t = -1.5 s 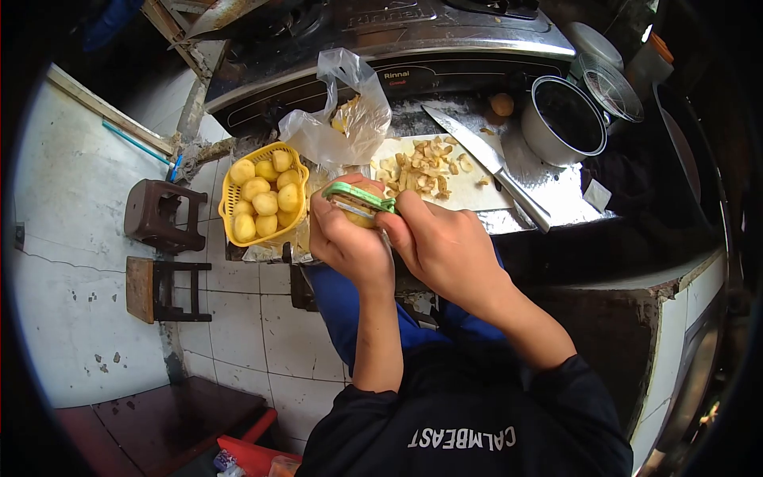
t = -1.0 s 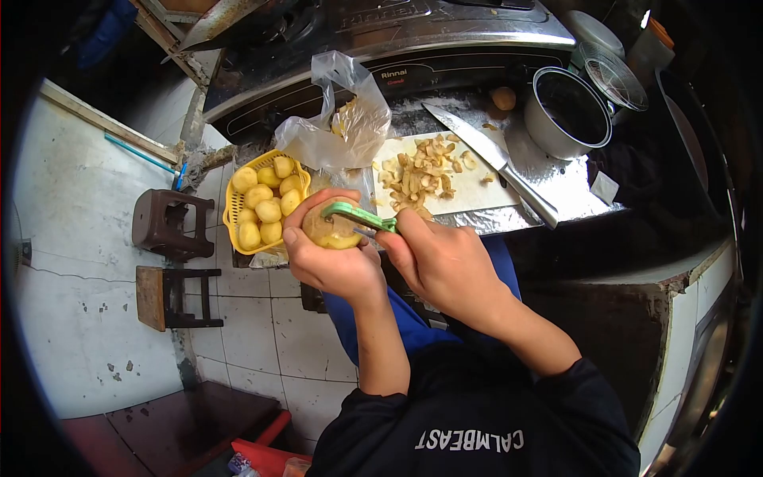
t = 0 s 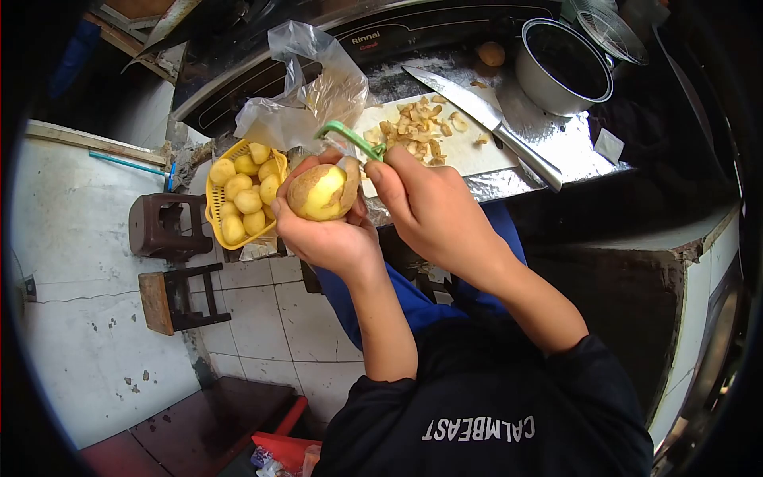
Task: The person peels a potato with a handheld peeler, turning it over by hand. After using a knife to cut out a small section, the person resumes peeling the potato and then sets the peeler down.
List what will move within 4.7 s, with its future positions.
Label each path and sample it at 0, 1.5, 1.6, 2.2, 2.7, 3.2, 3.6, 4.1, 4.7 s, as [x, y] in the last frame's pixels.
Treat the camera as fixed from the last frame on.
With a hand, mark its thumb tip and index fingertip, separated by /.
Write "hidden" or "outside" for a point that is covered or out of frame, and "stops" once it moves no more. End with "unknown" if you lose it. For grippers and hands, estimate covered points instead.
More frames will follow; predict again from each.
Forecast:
partly peeled potato: [321, 192] [318, 163] [321, 161] [339, 145] [343, 147] [349, 164] [347, 162] [376, 162] [352, 171]
green handheld peeler: [354, 140] [357, 137] [360, 134] [379, 120] [376, 133] [380, 112] [421, 98] [395, 126] [361, 151]
left hand: [275, 197]/[310, 156] [289, 173]/[309, 140] [292, 168]/[314, 137] [309, 147]/[329, 128] [305, 154]/[330, 128] [314, 165]/[337, 142] [315, 162]/[339, 142] [334, 153]/[365, 136] [323, 164]/[339, 151]
right hand: [371, 173]/[392, 183] [364, 164]/[381, 175] [367, 158]/[382, 172] [391, 142]/[416, 145] [392, 149]/[412, 164] [388, 136]/[409, 149] [411, 132]/[442, 129] [403, 151]/[413, 168] [380, 173]/[404, 179]

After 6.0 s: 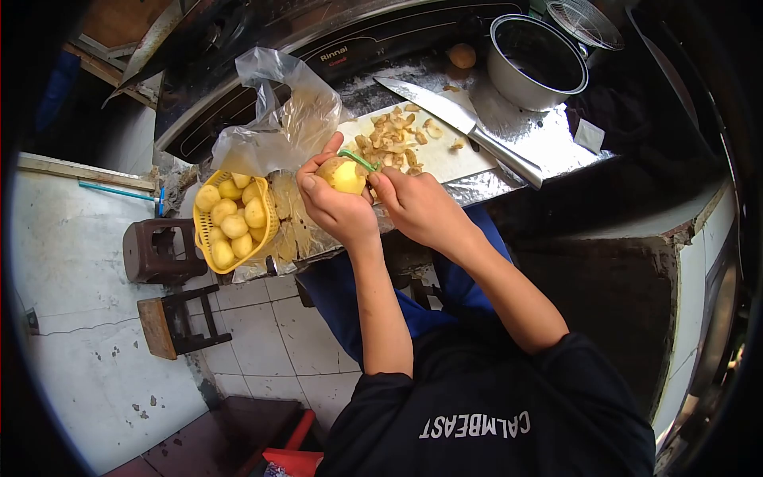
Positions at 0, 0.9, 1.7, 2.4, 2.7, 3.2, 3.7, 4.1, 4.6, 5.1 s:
partly peeled potato: [342, 176] [331, 186] [311, 194] [370, 191] [358, 210] [383, 243] [379, 178] [351, 201] [342, 217] [334, 211]
green handheld peeler: [361, 162] [344, 171] [408, 108] [373, 152] [397, 140] [377, 140] [380, 145] [364, 169] [341, 195] [341, 168]
left hand: [304, 172]/[330, 157] [299, 187]/[317, 166] [280, 190]/[301, 176] [310, 186]/[352, 153] [324, 192]/[372, 180] [329, 230]/[366, 200] [340, 164]/[358, 160] [307, 186]/[345, 167] [294, 210]/[329, 181] [290, 203]/[326, 174]
right hand: [372, 180]/[383, 193] [358, 185]/[381, 196] [398, 152]/[426, 136] [392, 209]/[383, 165] [406, 210]/[404, 172] [395, 171]/[418, 174] [375, 186]/[394, 151] [370, 206]/[386, 186] [361, 222]/[388, 211] [363, 185]/[387, 184]

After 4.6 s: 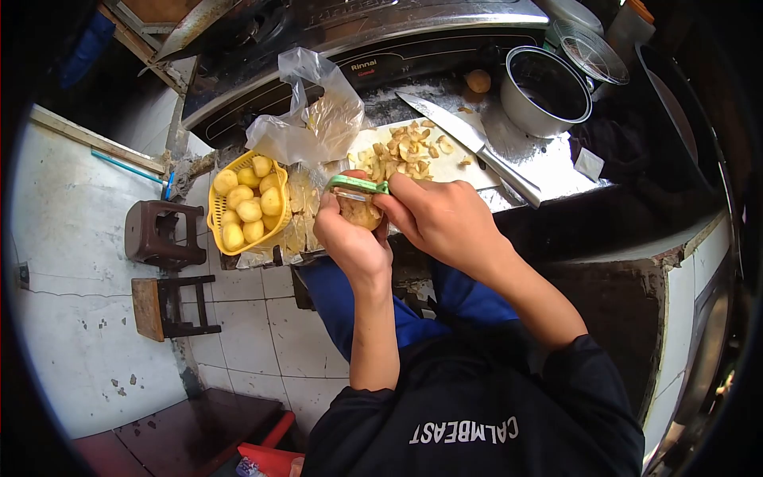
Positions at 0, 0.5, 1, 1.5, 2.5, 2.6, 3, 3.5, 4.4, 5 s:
partly peeled potato: [359, 207] [352, 201] [348, 171] [324, 162] [341, 193] [341, 192] [329, 213] [335, 222] [360, 189] [359, 185]
green handheld peeler: [362, 186] [365, 163] [357, 186] [344, 172] [353, 214] [356, 206] [354, 206] [346, 188] [359, 153] [370, 153]
left hand: [317, 195]/[352, 174] [315, 189]/[349, 168] [322, 165]/[348, 150] [295, 162]/[321, 144] [311, 180]/[346, 161] [308, 184]/[344, 162] [300, 198]/[330, 177] [303, 197]/[339, 169] [332, 166]/[344, 136] [336, 167]/[330, 135]
right hand: [378, 211]/[402, 206] [383, 181]/[403, 183] [375, 191]/[397, 189] [357, 186]/[379, 186] [373, 224]/[397, 208] [376, 220]/[402, 208] [369, 222]/[392, 210] [358, 205]/[382, 197] [375, 167]/[391, 171] [379, 163]/[397, 174]

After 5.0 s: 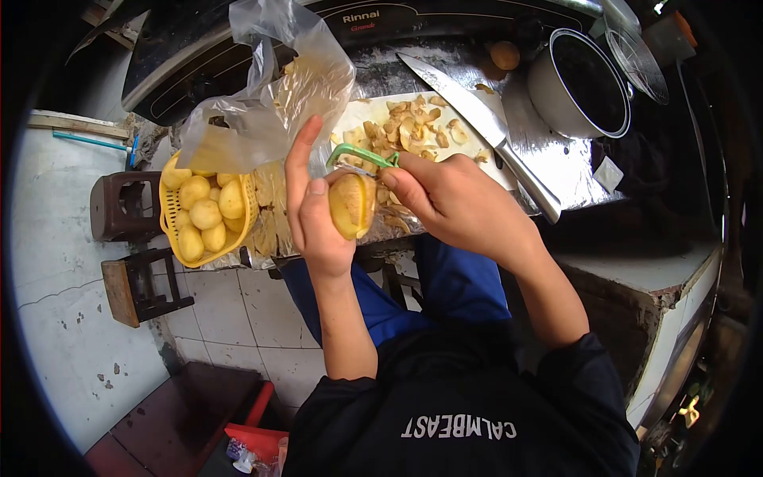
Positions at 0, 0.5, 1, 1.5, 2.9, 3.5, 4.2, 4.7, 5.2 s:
partly peeled potato: [352, 205] [373, 194] [373, 197] [365, 207] [355, 188] [336, 191] [337, 193] [341, 200] [361, 194]
green handheld peeler: [368, 157] [376, 147] [380, 151] [367, 157] [408, 109] [345, 207] [381, 107] [405, 116] [370, 165]
left hand: [318, 182]/[309, 122] [342, 168]/[328, 109] [335, 162]/[317, 110] [340, 221]/[356, 111] [309, 176]/[336, 121] [298, 173]/[345, 164] [298, 169]/[350, 145] [302, 166]/[339, 162] [312, 165]/[347, 147]
right hand: [384, 180]/[405, 188] [392, 163]/[407, 177] [397, 169]/[414, 187] [388, 176]/[398, 197] [401, 148]/[429, 146] [367, 225]/[400, 214] [383, 139]/[414, 144] [398, 153]/[430, 150] [363, 234]/[380, 158]

